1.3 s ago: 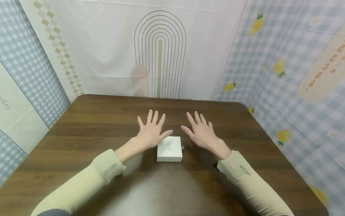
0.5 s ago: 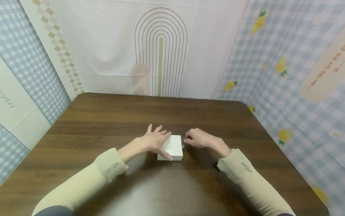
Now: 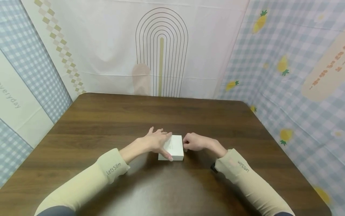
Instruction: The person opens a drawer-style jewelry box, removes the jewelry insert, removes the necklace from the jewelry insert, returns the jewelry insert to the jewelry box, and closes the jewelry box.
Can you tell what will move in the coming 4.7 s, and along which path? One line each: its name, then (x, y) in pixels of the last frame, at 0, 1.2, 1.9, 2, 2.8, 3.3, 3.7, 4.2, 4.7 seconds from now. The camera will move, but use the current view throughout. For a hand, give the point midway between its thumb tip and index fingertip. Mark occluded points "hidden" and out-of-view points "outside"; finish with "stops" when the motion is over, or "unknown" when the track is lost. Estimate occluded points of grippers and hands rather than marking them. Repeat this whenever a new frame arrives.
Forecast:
right hand: (186, 148) (193, 147) (198, 148) (198, 148) (203, 148) (205, 148) stops

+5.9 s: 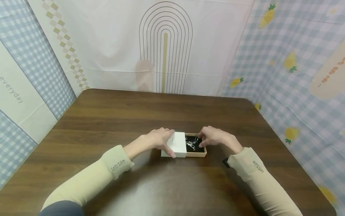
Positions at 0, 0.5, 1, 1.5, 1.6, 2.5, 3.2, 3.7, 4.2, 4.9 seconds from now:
black foam jewelry insert: (195, 144) (195, 143) (195, 143) (196, 142) (196, 142) (197, 129) (196, 127) (196, 127) (196, 132) (196, 131)
silver necklace: (192, 144) (192, 144) (192, 144) (192, 144) (192, 144) (192, 144) (192, 144) (192, 144) (188, 122) (193, 129)
left hand: (175, 146) (175, 146) (175, 146) (175, 147) (175, 147) (177, 142) (187, 125) (188, 126) stops
right hand: (199, 142) (201, 142) (202, 139) (200, 135) (200, 134) (204, 122) (203, 121) (201, 116) (189, 126) (192, 120)

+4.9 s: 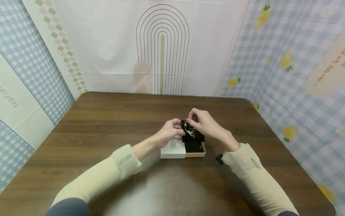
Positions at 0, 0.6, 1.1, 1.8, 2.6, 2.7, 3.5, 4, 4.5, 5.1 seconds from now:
silver necklace: (190, 130) (189, 129) (189, 129) (192, 131) (193, 132) (193, 132) (195, 130) (198, 127) (199, 124) (205, 118)
right hand: (190, 121) (189, 120) (190, 123) (192, 114) (193, 112) (193, 112) (201, 105) (206, 100) (210, 97) (216, 92)

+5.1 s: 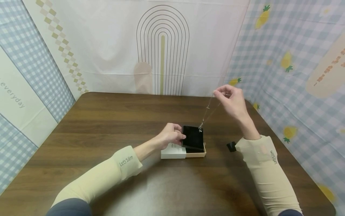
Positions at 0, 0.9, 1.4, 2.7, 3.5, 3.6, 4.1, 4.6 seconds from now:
silver necklace: (205, 118) (208, 116) (209, 116) (222, 123) (229, 126) (229, 127) (225, 132) (223, 136)
right hand: (216, 93) (220, 90) (220, 89) (235, 96) (241, 103) (241, 105) (238, 112) (232, 119)

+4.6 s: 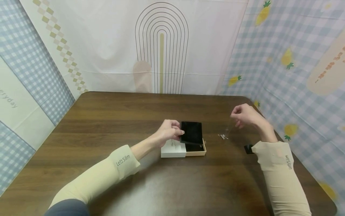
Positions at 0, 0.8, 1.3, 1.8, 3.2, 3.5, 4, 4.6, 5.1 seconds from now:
black foam jewelry insert: (191, 133) (191, 132) (190, 132) (191, 133) (192, 126) (194, 126) (199, 125) (203, 131) (205, 135)
left hand: (184, 131) (184, 129) (184, 130) (184, 130) (185, 126) (187, 126) (184, 135) (179, 143) (179, 143)
right hand: (232, 117) (227, 125) (226, 128) (226, 130) (203, 124) (204, 126) (210, 125) (214, 129) (215, 132)

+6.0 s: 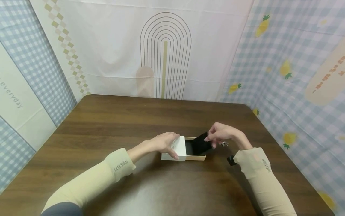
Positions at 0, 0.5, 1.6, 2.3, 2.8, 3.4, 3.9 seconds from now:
black foam jewelry insert: (202, 144) (197, 145) (195, 146) stops
right hand: (211, 142) (207, 143) (203, 145) (201, 146) (202, 144) (209, 148) (209, 148)

